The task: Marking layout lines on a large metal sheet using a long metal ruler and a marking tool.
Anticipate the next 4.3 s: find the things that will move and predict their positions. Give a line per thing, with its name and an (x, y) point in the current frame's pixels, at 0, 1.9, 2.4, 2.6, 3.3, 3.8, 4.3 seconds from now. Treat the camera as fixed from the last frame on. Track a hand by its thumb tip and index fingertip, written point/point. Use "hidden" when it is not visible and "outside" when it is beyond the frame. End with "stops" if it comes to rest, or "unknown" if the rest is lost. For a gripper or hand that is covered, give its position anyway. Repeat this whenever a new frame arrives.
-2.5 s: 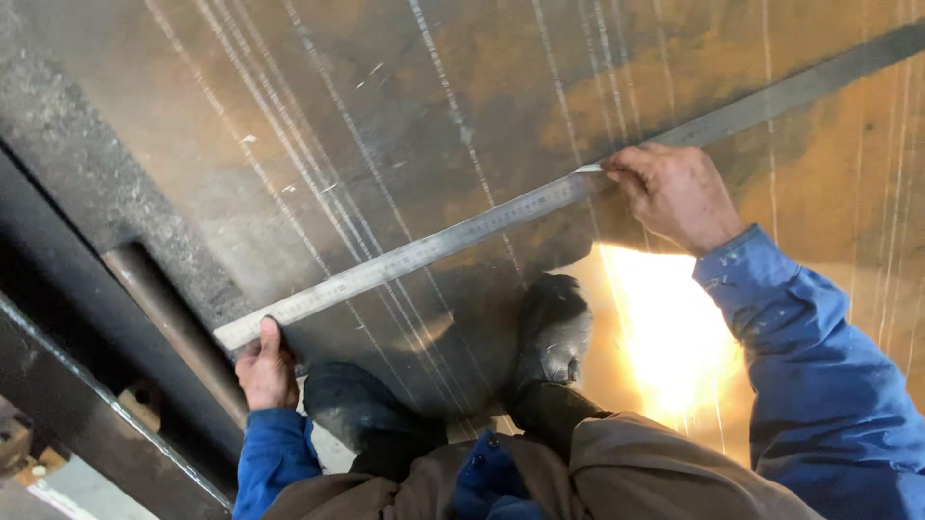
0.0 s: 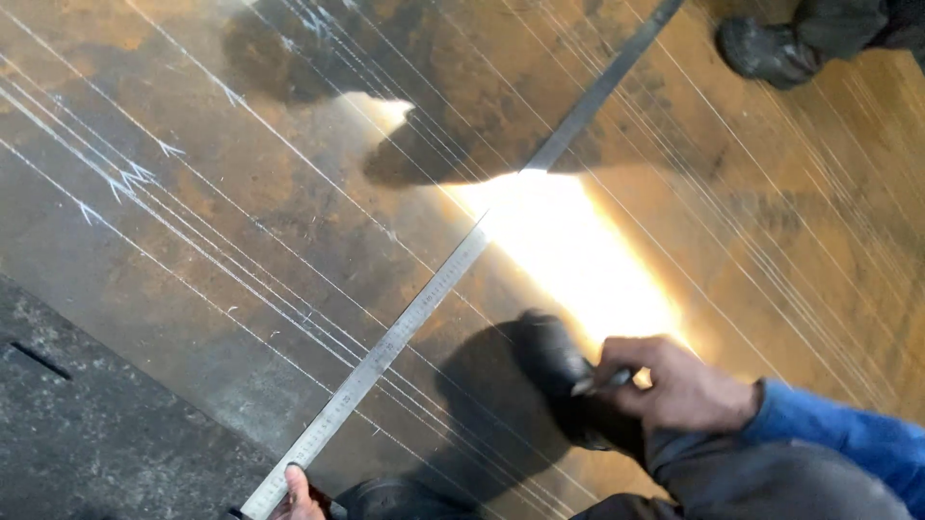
long steel ruler: (470, 248) hidden (515, 265) (625, 250) (539, 383) (493, 391) (470, 372)
right hand: (612, 404)/(603, 396) (640, 362)/(626, 351) (606, 338)/(587, 308) (590, 346)/(558, 309) (557, 378)/(544, 351) (523, 350)/(527, 322) (508, 341)/(513, 316)

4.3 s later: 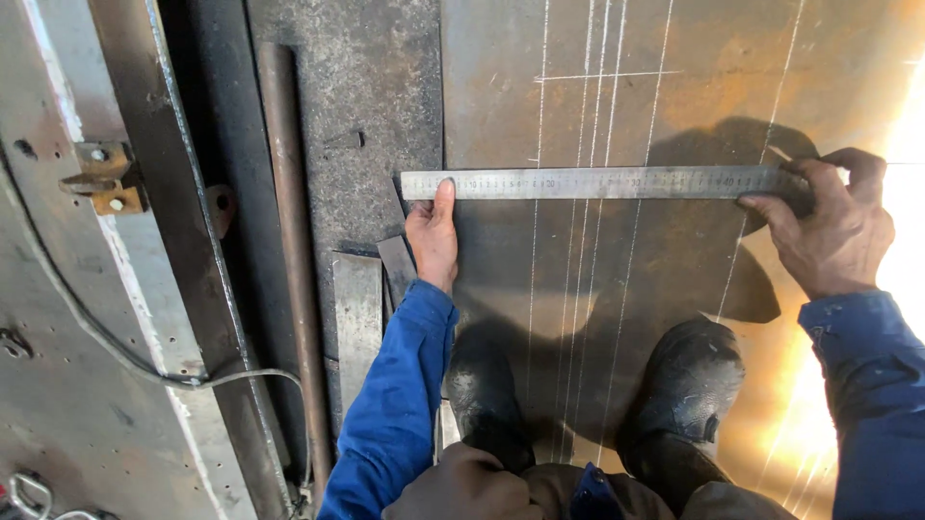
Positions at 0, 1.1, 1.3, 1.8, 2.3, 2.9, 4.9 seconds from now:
long steel ruler: (679, 182) (658, 179) (735, 177) (695, 172) (695, 174) (799, 182) (800, 218)
white soapstone marker: hidden (698, 163) (604, 154) (548, 151) (728, 153) outside hidden
left hand: (445, 187)/(450, 181) (464, 189)/(467, 187) (463, 188)/(465, 185) (465, 185)/(467, 181) (466, 186)/(467, 186) (461, 185)/(462, 186) (431, 204)/(427, 199)
right hand: (751, 202)/(801, 182) (682, 168)/(681, 159) (601, 159)/(599, 145) (553, 155)/(553, 149) (736, 159)/(736, 152) outside outside

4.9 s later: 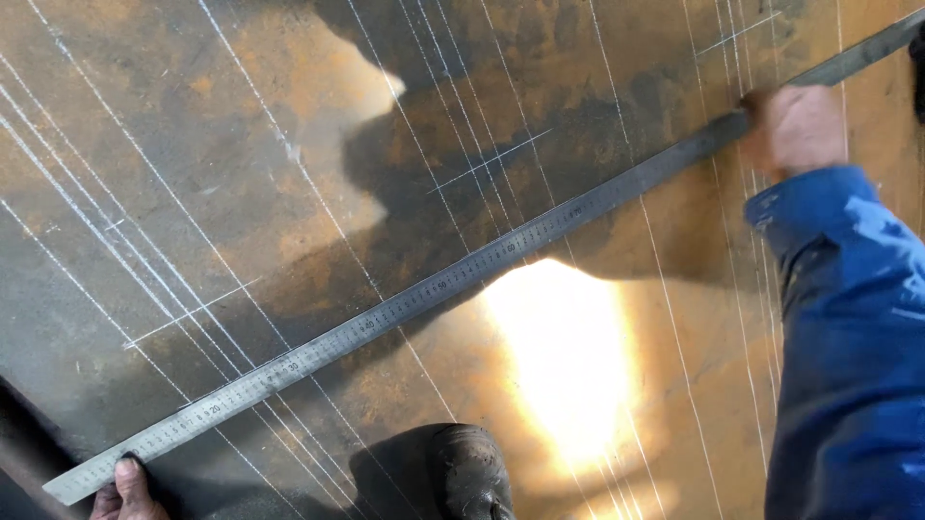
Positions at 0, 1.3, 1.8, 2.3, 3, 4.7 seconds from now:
long steel ruler: (499, 256) (442, 271) (306, 349) outside outside hidden
left hand: (130, 467)/(133, 452) (104, 481)/(86, 465) outside outside outside unknown
right hand: (752, 127)/(750, 122) outside outside outside outside outside

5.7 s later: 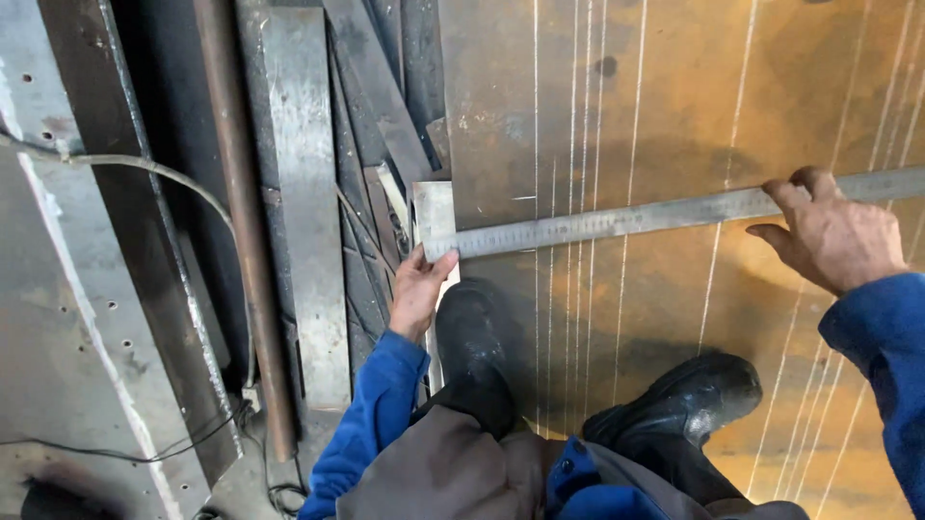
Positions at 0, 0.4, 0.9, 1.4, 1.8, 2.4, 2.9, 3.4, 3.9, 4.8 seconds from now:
long steel ruler: (672, 214) (664, 203) (670, 204) (698, 204) (692, 203) (672, 205) (657, 208) (634, 205) (641, 205) (779, 204)
white soapstone marker: hidden hidden hidden hidden hidden hidden hidden (505, 195) (516, 194) (902, 172)
left hand: (452, 258)/(442, 244) (444, 226)/(442, 220) (443, 226)/(443, 219) (444, 224)/(444, 220) (444, 223)/(444, 221) (443, 223)/(444, 216) (447, 223)/(445, 219) (451, 222)/(449, 220) (451, 222)/(448, 219) (445, 227)/(441, 224)
right hand: (753, 237)/(772, 195) (746, 218)/(768, 193) (744, 216)/(767, 195) (748, 217)/(764, 192) (750, 217)/(766, 198) (753, 218)/(767, 200) (747, 204)/(760, 189) (508, 199)/(509, 190) (533, 198)/(530, 191) outside/(919, 173)

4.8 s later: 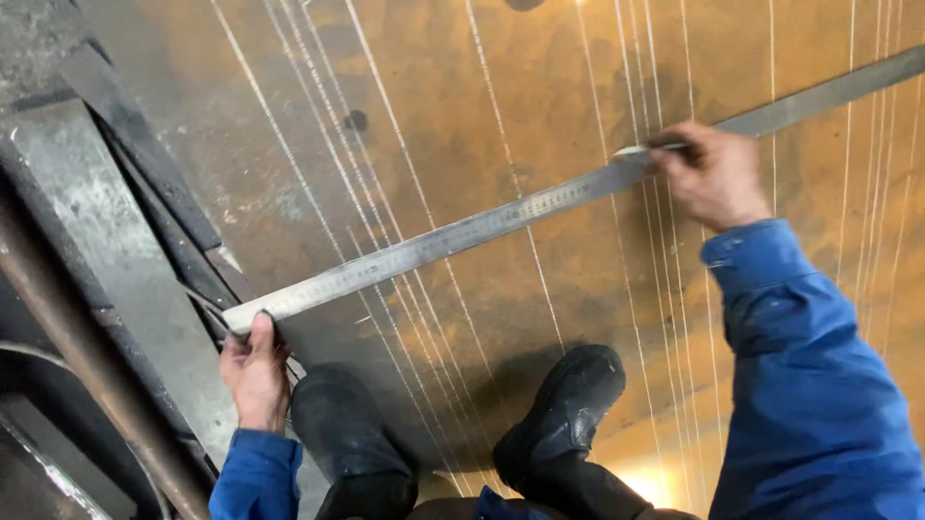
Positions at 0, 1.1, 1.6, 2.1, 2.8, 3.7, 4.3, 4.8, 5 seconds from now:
long steel ruler: (578, 189) hidden hidden hidden (573, 212) (609, 204) (503, 274) (466, 298) (456, 301)
white soapstone marker: (643, 149) hidden hidden hidden (649, 392) hidden hidden hidden hidden
right hand: (661, 153)/(656, 146) outside outside (845, 110)/(837, 92) (623, 404)/(631, 398) (582, 341)/(582, 312) (549, 312)/(558, 274) (538, 299)/(548, 274) (524, 298)/(531, 266)

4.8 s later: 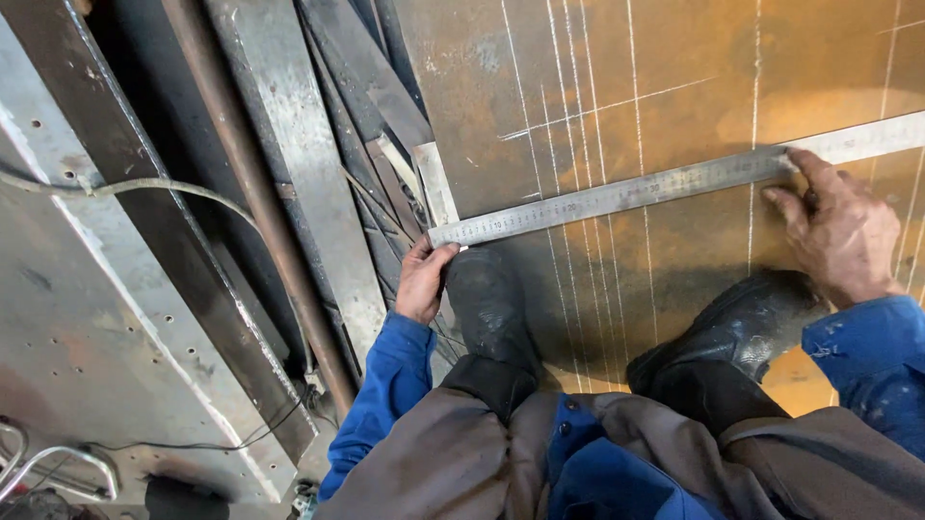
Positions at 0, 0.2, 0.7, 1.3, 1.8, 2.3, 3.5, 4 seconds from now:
long steel ruler: (679, 182) (670, 181) (663, 182) (609, 200) (663, 182) (617, 198) (694, 181) (682, 187)
white soapstone marker: hidden hidden hidden (601, 181) (521, 192) (608, 178) (560, 190) (690, 163)
right hand: (772, 195)/(796, 165) (763, 184)/(786, 145) (767, 175)/(791, 141) (614, 191)/(612, 181) (550, 207)/(538, 191) (656, 186)/(634, 170) (596, 203)/(580, 187) (744, 185)/(719, 163)

